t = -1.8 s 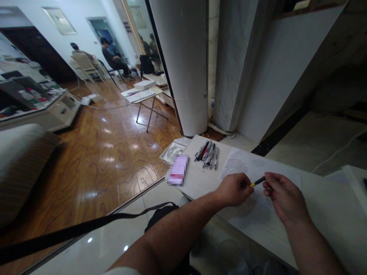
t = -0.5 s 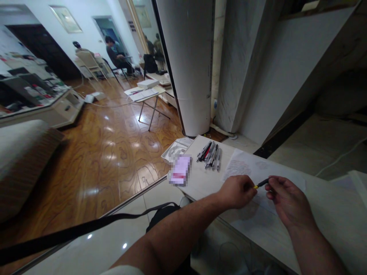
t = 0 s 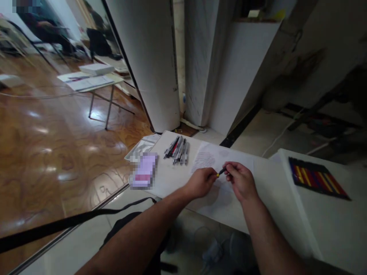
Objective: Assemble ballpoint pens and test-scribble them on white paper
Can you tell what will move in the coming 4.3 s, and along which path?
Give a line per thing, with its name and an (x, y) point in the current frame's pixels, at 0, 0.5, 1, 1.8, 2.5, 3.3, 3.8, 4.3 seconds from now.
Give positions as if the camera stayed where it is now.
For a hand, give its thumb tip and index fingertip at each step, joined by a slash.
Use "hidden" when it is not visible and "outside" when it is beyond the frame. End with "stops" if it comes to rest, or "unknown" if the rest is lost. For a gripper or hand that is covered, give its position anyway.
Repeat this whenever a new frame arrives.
yellow pen barrel: (217, 176) (217, 173) (219, 172) (219, 172) (220, 170) (216, 170) stops
black pen grip section: (222, 171) (221, 168) (224, 165) (225, 165) (230, 162) (243, 159) (239, 159) (250, 158)
left hand: (216, 177)/(217, 180) (216, 175)/(217, 176) (217, 175)/(214, 174) (216, 174)/(214, 172) (214, 173)/(214, 172) (212, 172)/(213, 171) stops
right hand: (226, 165)/(225, 164) (225, 164)/(225, 164) (219, 169)/(219, 167) (219, 169)/(220, 163) (223, 166)/(222, 163) (234, 160)/(234, 158) (231, 162)/(231, 159) (241, 159)/(242, 158)

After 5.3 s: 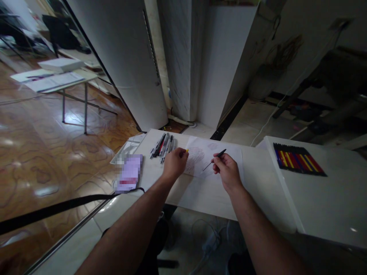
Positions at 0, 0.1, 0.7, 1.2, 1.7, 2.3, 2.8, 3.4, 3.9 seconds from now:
black pen grip section: (221, 154) (217, 155) (211, 157) (211, 154) (219, 149) (198, 162) (195, 163) (192, 164) (192, 164)
thin ink refill: (208, 166) (205, 168) (202, 172) (205, 166) (205, 162) (188, 152) (202, 163) (187, 152) hidden
left hand: (187, 153)/(187, 153) (187, 154)/(186, 153) (192, 157)/(193, 157) (204, 171)/(202, 168) (200, 170)/(201, 168) (187, 161)/(187, 160) (199, 169)/(198, 168) (186, 159)/(187, 159) (192, 163)/(191, 163)
right hand: (214, 157)/(215, 156) (212, 158)/(213, 157) (206, 162)/(206, 160) (204, 161)/(204, 159) (212, 154)/(210, 151) (198, 166)/(199, 163) (203, 159)/(203, 159) (204, 161)/(204, 161) (198, 166)/(198, 164)

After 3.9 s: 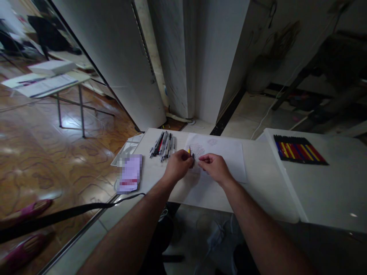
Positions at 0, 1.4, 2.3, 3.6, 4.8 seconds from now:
left hand: (192, 160)/(190, 160) (182, 161)/(185, 161) (183, 162)/(185, 162) (186, 162)/(185, 159) (178, 161)/(182, 159)
right hand: (198, 162)/(198, 160) (207, 163)/(209, 161) (211, 166)/(211, 161) stops

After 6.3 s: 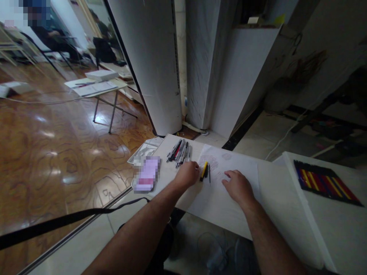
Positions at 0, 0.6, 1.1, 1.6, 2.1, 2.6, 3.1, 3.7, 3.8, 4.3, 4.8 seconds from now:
yellow pen barrel: (204, 171) (204, 171) (204, 171) (206, 168) (204, 165) (202, 166) (203, 168) (202, 162) stops
thin ink refill: (209, 174) (209, 174) (209, 174) (210, 173) (213, 171) (218, 171) (221, 171) stops
left hand: (198, 170)/(199, 169) (197, 174)/(199, 171) (199, 172)/(199, 171) (205, 174)/(203, 168) (202, 171)/(200, 167) (201, 172)/(199, 169) (200, 173)/(200, 169) (203, 167)/(203, 167) (204, 165)/(203, 166) (204, 163)/(205, 164) (206, 163)/(204, 162)
right hand: (224, 180)/(224, 173) (224, 180)/(224, 175) (224, 180)/(225, 175) (214, 182)/(209, 177) (216, 180)/(213, 176) (218, 179)/(216, 178) (223, 179)/(222, 178) (223, 177)/(223, 172) (224, 177)/(224, 172) stops

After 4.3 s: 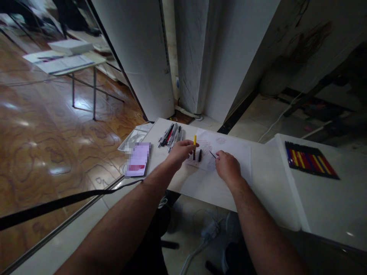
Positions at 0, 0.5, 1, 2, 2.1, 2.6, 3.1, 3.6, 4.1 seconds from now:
yellow pen barrel: (194, 145) (195, 144) (194, 142) (202, 150) (202, 150) (203, 152) stops
thin ink refill: (213, 155) (214, 155) (214, 151) (219, 150) (219, 148) (217, 148) (213, 149) (212, 151) (213, 152)
left hand: (197, 147)/(198, 147) (198, 146)/(197, 146) (198, 145)/(196, 145) (199, 152)/(201, 154) (199, 153)/(201, 154) (199, 153)/(202, 155) (199, 154)/(202, 155) stops
right hand: (219, 159)/(216, 155) (219, 158)/(216, 155) (219, 157)/(216, 155) (224, 145)/(225, 148) (226, 144)/(227, 147) (225, 144)/(225, 147) (217, 149)/(218, 145) (216, 148)/(218, 150) (216, 149)/(217, 151)

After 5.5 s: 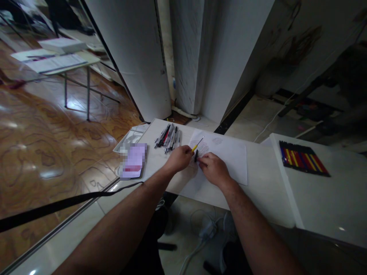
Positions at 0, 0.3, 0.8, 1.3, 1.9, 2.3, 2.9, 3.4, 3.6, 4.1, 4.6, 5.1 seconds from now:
yellow pen barrel: (194, 149) (194, 150) (194, 150) (194, 150) (194, 149) (194, 148) (193, 148) (196, 147) (196, 147) (199, 151) stops
black pen grip section: (196, 156) (196, 156) (204, 157) stops
thin ink refill: (200, 142) (200, 142) (200, 142) (201, 142) (199, 142) (199, 140) (199, 139) (202, 139) (202, 139) (208, 146) (210, 148) (211, 149)
right hand: (201, 163)/(196, 161) (202, 162)/(198, 161) (206, 160)/(205, 159) (207, 160)/(205, 155) (212, 160)/(209, 158) (213, 160)/(211, 158) (215, 158)/(211, 154) (217, 153)/(214, 151) (216, 153)/(214, 149) (218, 148)/(218, 145) (224, 144)/(225, 142) (224, 144)/(224, 142)

